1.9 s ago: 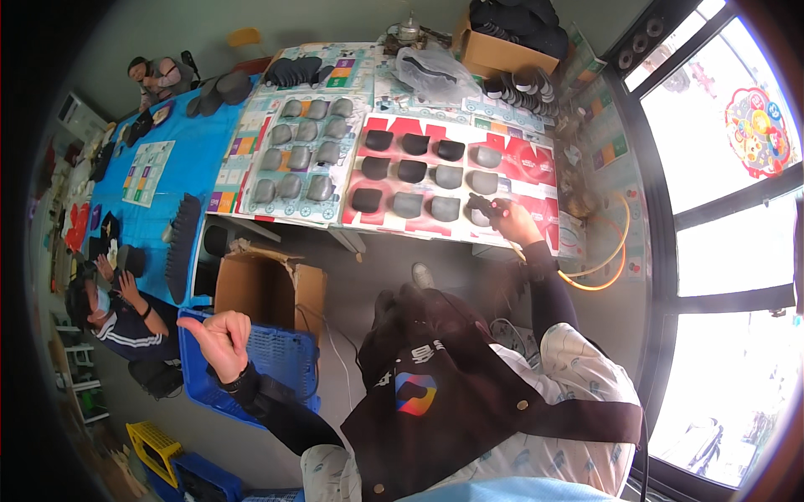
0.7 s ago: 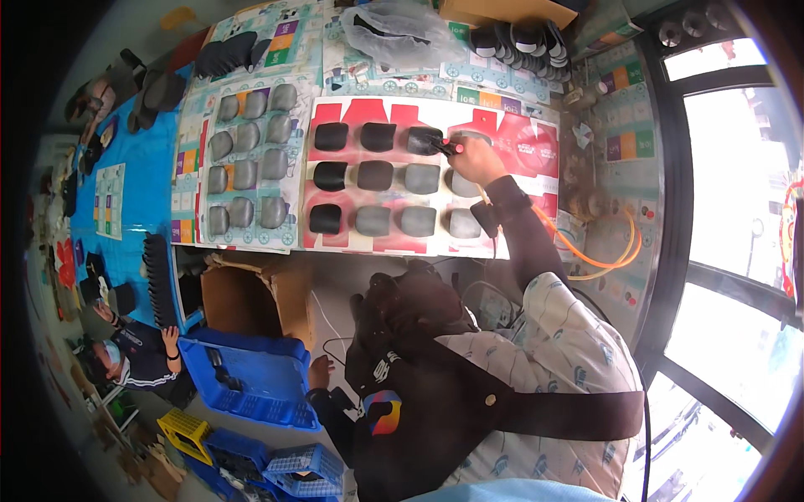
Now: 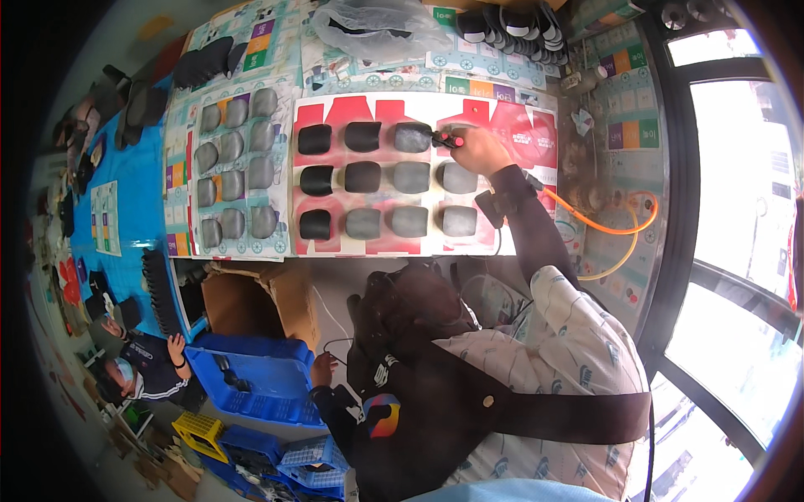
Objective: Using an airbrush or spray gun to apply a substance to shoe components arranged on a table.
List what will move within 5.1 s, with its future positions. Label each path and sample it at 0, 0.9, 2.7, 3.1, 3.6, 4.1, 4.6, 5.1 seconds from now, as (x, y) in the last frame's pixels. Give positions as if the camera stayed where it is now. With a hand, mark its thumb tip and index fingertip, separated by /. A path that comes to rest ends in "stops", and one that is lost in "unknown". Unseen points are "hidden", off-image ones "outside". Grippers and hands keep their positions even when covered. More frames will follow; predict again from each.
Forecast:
black spray gun with red knob and orange hose: (448, 139) (423, 89) (436, 143) (389, 211) (377, 209) (393, 198) (379, 168) (366, 134)
left hand: (326, 351)/(330, 351) (326, 350)/(330, 352) (337, 357)/(341, 355) (308, 362)/(312, 358) (307, 379)/(310, 374) (307, 363)/(309, 357) stops
right hand: (458, 142)/(453, 139) (440, 100)/(446, 103) (446, 147)/(445, 144) (396, 219)/(392, 206) (388, 211)/(385, 202) (402, 199)/(401, 191) (389, 177)/(390, 169) (383, 147)/(388, 147)

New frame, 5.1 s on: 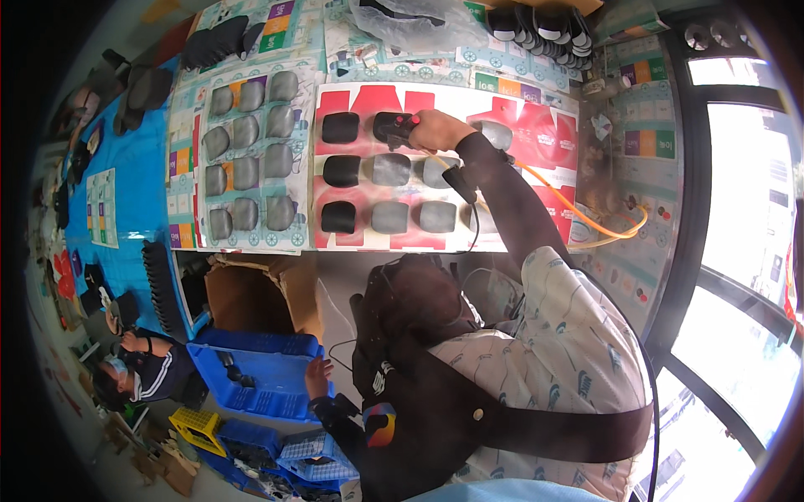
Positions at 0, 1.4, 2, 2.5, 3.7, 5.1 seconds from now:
black spray gun with red knob and orange hose: (402, 125) (432, 142) (417, 175) (422, 181) (418, 140) (402, 80)
right hand: (420, 141)/(424, 141) (446, 155)/(447, 161) (418, 180)/(417, 173) (434, 185)/(428, 173) (426, 141)/(417, 130) (420, 93)/(423, 96)

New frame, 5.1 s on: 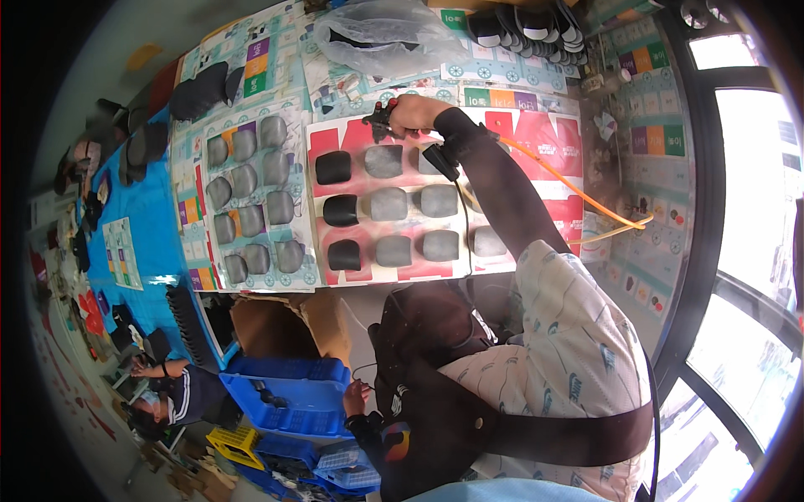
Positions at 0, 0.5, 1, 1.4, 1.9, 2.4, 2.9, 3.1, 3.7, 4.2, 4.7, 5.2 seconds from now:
black spray gun with red knob and orange hose: (382, 117) (400, 116) (414, 128) (412, 146) (399, 178) (432, 207) (660, 343) (647, 364) (360, 302) (357, 298) (364, 297) (373, 291)
left hand: (356, 379)/(360, 377) (351, 376)/(356, 374) (352, 374)/(355, 371) (350, 369)/(353, 365) (352, 377)/(356, 372) (346, 383)/(349, 378) (329, 362)/(330, 358) (327, 356)/(329, 351) (322, 387)/(322, 380) (327, 386)/(328, 380) stops
right hand: (403, 128)/(407, 130) (418, 125)/(422, 127) (432, 136)/(436, 138) (423, 156)/(424, 150) (408, 180)/(407, 173) (448, 219)/(441, 204) (646, 342)/(669, 344) (627, 363)/(644, 360) (374, 309)/(371, 298) (372, 306)/(367, 295) (379, 304)/(373, 291) (389, 298)/(384, 285)

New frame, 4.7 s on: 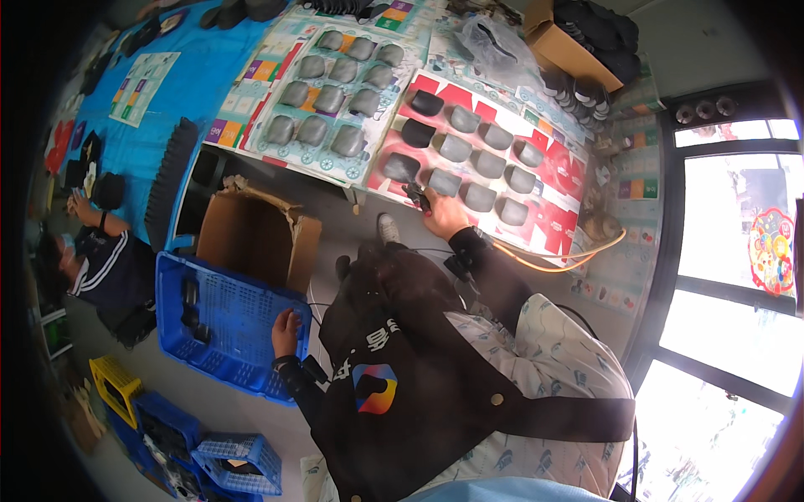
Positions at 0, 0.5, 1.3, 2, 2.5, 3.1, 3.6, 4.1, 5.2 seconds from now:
black spray gun with red knob and orange hose: (417, 196) (424, 196) (418, 153) (431, 138) (440, 144) (437, 156) (426, 164) (441, 166) (440, 149)
left hand: (291, 311)/(292, 306) (295, 314)/(296, 310) (300, 306)/(300, 304) (302, 286)/(302, 286) (302, 282)/(302, 281) (298, 288)/(299, 285) (295, 296)/(296, 293) (296, 296)/(297, 293) (303, 296)/(303, 293)
right hand: (427, 207)/(429, 193) (437, 207)/(437, 195) (431, 154)/(427, 145) (440, 146)/(442, 149) (448, 155)/(454, 159) (444, 165)/(449, 167) (432, 170)/(432, 161) (447, 177)/(448, 172) (451, 150)/(447, 144)

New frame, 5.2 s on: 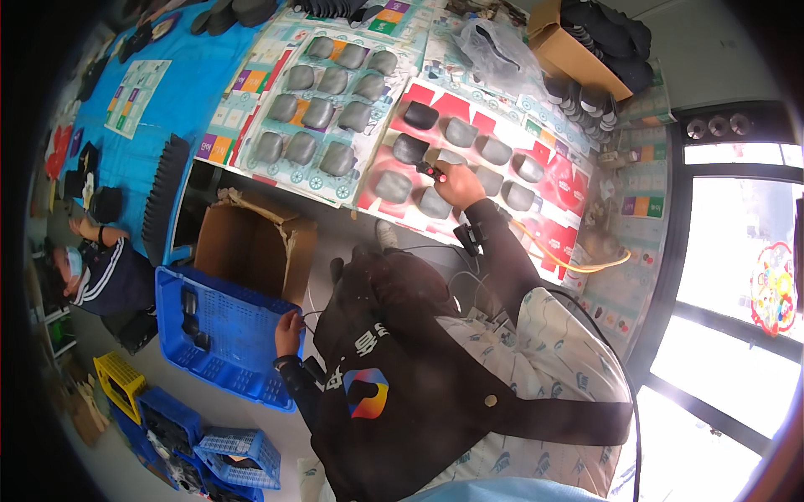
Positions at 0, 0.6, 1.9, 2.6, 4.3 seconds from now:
black spray gun with red knob and orange hose: (431, 171) (440, 169) (444, 118) (450, 137) (447, 126)
left hand: (296, 312)/(296, 308) (300, 309)/(301, 305) (295, 299)/(294, 299) stops
right hand: (442, 172)/(439, 165) (452, 172)/(450, 168) (452, 128)/(452, 134) (459, 148)/(463, 154) (450, 127)/(447, 120)

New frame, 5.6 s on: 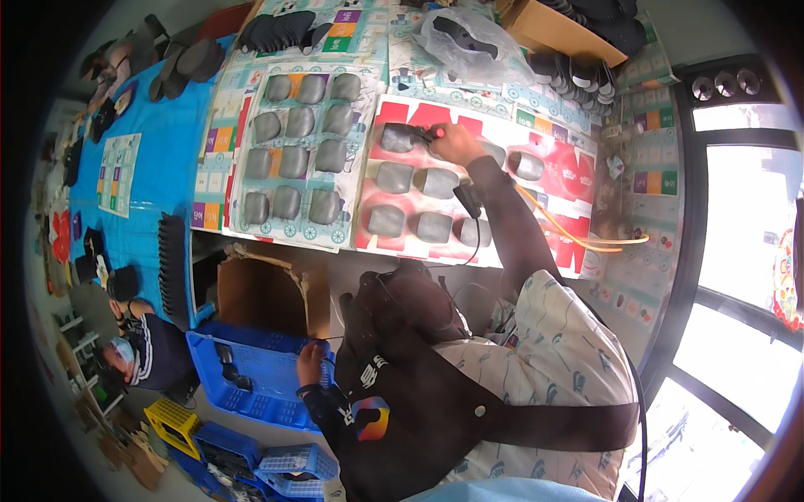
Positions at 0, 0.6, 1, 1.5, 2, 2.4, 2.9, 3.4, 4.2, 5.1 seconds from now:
black spray gun with red knob and orange hose: (427, 133) (418, 99) (425, 102) (430, 118) (422, 119) (413, 138) (436, 138) (565, 216) hidden hidden
left hand: (316, 343)/(316, 339) (316, 344)/(317, 343) (318, 338)/(319, 337) (322, 339)/(322, 337) (325, 342)/(326, 339) (329, 345)/(330, 341) (336, 345)/(336, 342) (329, 330)/(329, 326) (352, 379)/(349, 373) (373, 405)/(369, 406)
right hand: (435, 136)/(431, 131) (433, 111)/(437, 113) (438, 112)/(442, 114) (444, 128)/(448, 131) (430, 128)/(428, 126) (424, 140)/(419, 133) (443, 143)/(438, 134) (557, 226)/(564, 209) (424, 281)/(426, 276) (346, 333)/(331, 312)

